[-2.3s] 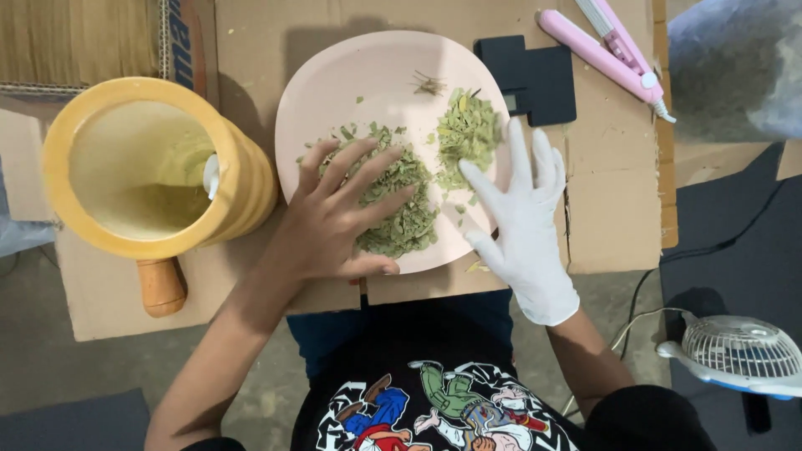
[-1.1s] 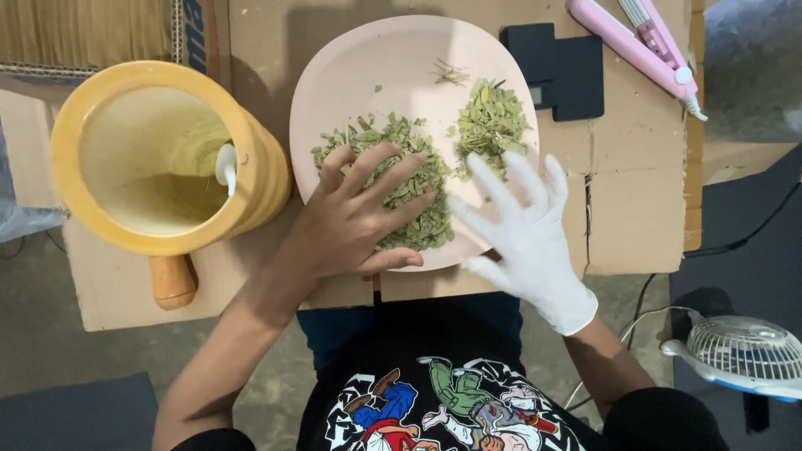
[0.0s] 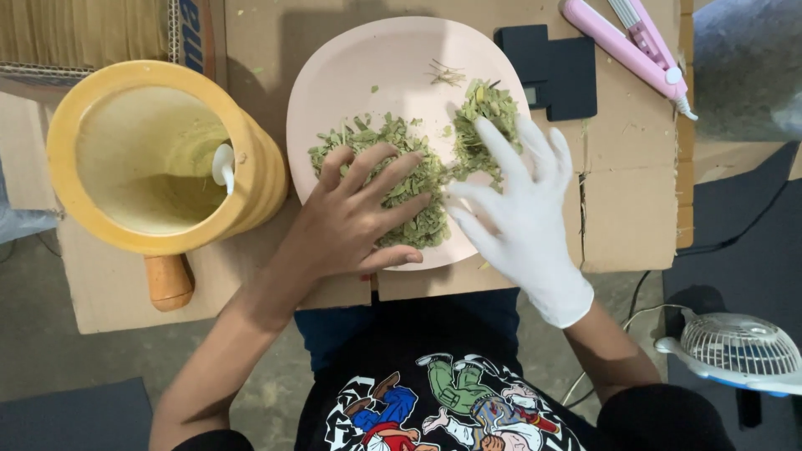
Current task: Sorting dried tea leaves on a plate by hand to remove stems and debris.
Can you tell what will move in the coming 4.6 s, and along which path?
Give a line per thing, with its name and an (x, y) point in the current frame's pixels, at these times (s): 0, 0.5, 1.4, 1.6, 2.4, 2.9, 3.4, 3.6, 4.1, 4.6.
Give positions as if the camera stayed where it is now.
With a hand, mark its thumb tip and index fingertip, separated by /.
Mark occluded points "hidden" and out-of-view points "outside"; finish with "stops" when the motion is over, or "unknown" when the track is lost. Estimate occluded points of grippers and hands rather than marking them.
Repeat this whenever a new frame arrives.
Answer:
left hand: (426, 257)/(427, 197) (428, 256)/(427, 199) (426, 260)/(424, 202) (428, 265)/(426, 201) (427, 267)/(428, 200) (428, 275)/(419, 211) (429, 274)/(420, 210) (428, 273)/(422, 208) (439, 241)/(437, 183) (438, 221)/(439, 165)
right hand: (448, 198)/(445, 194) (445, 185)/(460, 198) (460, 66)/(481, 71) (458, 71)/(477, 70) (444, 195)/(458, 195) (434, 200)/(442, 189) (439, 200)/(449, 191) (450, 196)/(459, 186) (492, 48)/(501, 51) outside

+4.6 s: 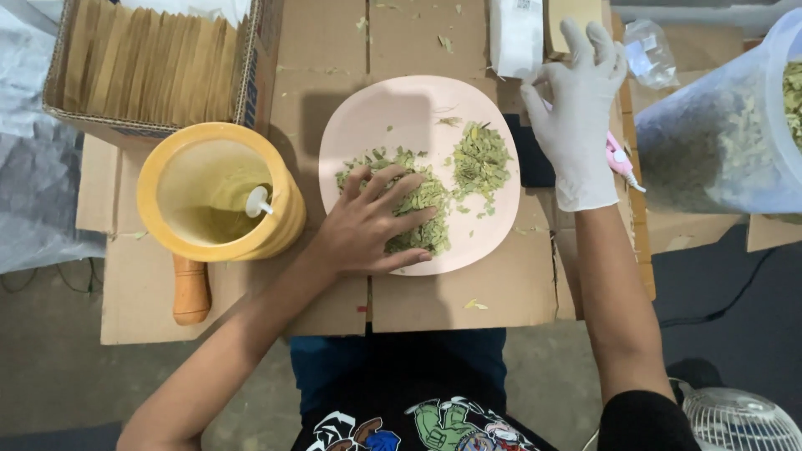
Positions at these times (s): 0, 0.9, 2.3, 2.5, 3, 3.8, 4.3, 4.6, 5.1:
black digital pocket scale: (533, 153) (533, 153) (533, 153) (526, 139) (520, 136) (558, 158) (566, 159) stops
left hand: (430, 256)/(432, 212) (430, 259)/(427, 213) (460, 251)/(476, 189) (456, 272)/(475, 209) (436, 267)/(466, 213) (442, 231)/(436, 181) (430, 211)/(414, 173) (430, 210)/(413, 170) (436, 220)/(430, 172)
right hand: (527, 83)/(531, 86) (494, 127)/(478, 114) (538, 144)/(528, 116) (515, 187)/(513, 126) (508, 186)/(496, 109) (499, 177)/(499, 139) (487, 116)/(470, 100) (503, 109)/(498, 92) (472, 163)/(448, 174)

